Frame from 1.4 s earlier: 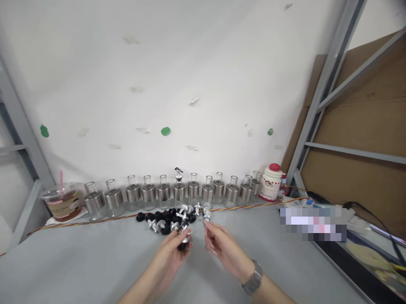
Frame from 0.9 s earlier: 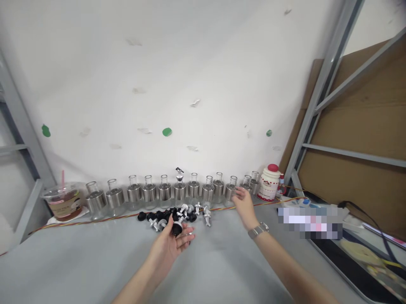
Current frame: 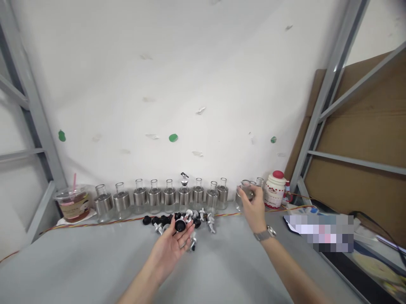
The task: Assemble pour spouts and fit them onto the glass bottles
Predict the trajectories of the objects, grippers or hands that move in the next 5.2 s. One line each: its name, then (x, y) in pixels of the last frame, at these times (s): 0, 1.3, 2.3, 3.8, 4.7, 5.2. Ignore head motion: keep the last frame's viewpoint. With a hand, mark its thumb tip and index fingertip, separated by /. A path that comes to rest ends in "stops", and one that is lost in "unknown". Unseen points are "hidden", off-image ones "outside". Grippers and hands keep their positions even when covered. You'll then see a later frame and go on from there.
glass bottle with steel sleeve: (243, 197) (217, 278) (213, 255) (229, 229) stops
pour spout with black stopper: (180, 225) (194, 233) (192, 238) (189, 245) (194, 251) (193, 244)
left hand: (178, 220)/(186, 221) (191, 228)/(198, 224) (196, 244)/(189, 226) (196, 242)/(203, 243) (205, 251)/(202, 254) (203, 250)/(207, 258)
right hand: (240, 190)/(245, 188) (197, 252)/(200, 254) (204, 252)/(199, 242) (234, 215)/(249, 201) (232, 233)/(231, 222) (227, 236)/(226, 225)

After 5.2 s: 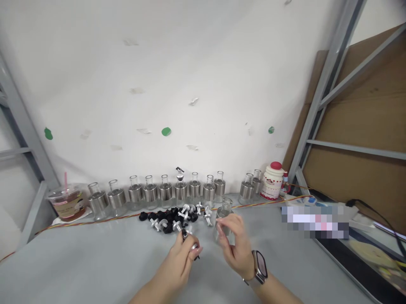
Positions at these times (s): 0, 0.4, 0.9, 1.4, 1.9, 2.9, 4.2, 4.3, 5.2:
glass bottle with steel sleeve: (223, 221) (223, 222) (199, 242) (199, 245) (198, 245) (197, 248) (200, 259) (199, 259) (199, 249)
pour spout with black stopper: (188, 239) (173, 226) (173, 222) (175, 222) (177, 226) (180, 231) (180, 218) (180, 218) (184, 218)
left hand: (197, 245)/(202, 252) (170, 216)/(175, 208) (166, 212)/(161, 198) (175, 215)/(170, 196) (174, 216)/(182, 210) (177, 221)/(189, 223) (185, 231)/(183, 232) (185, 230)/(183, 235) (186, 230)/(174, 215)
right hand: (222, 231)/(220, 219) (213, 214)/(231, 202) (203, 258)/(200, 241) (204, 261)/(202, 245) (203, 261)/(201, 243) (202, 266)/(199, 246) (204, 268)/(192, 265) (203, 265)/(192, 266) (196, 269)/(195, 248)

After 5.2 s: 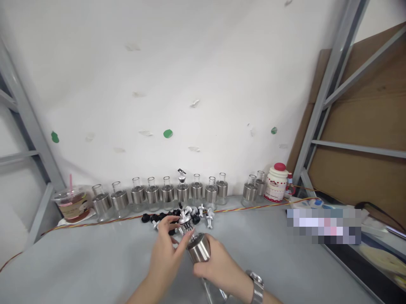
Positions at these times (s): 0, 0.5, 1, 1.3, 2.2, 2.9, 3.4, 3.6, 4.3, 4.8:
glass bottle with steel sleeve: (200, 253) (196, 252) (197, 249) (198, 248) (235, 189) (233, 193) stops
pour spout with black stopper: (185, 220) (180, 227) (180, 225) (180, 224) (238, 173) stops
silver spout piece: (209, 218) (209, 218) (209, 218) (209, 218) (209, 218) (208, 219) (198, 232) (194, 235) (185, 237) (184, 236)
left hand: (187, 232)/(176, 217) (190, 234)/(185, 238) (189, 232)/(186, 224) (188, 232)/(178, 215) (186, 234)/(183, 217) (180, 229)/(174, 209) (194, 247)/(197, 222) (189, 239)/(195, 225) (181, 231)/(182, 217) (184, 230)/(185, 225)
right hand: (198, 272)/(197, 251) (202, 272)/(201, 252) (201, 264)/(200, 248) (200, 257)/(199, 241) (229, 187)/(238, 182) (212, 222)/(210, 216) (202, 226)/(202, 226) (201, 226)/(198, 229) (196, 245)/(192, 245) (200, 231)/(201, 234)

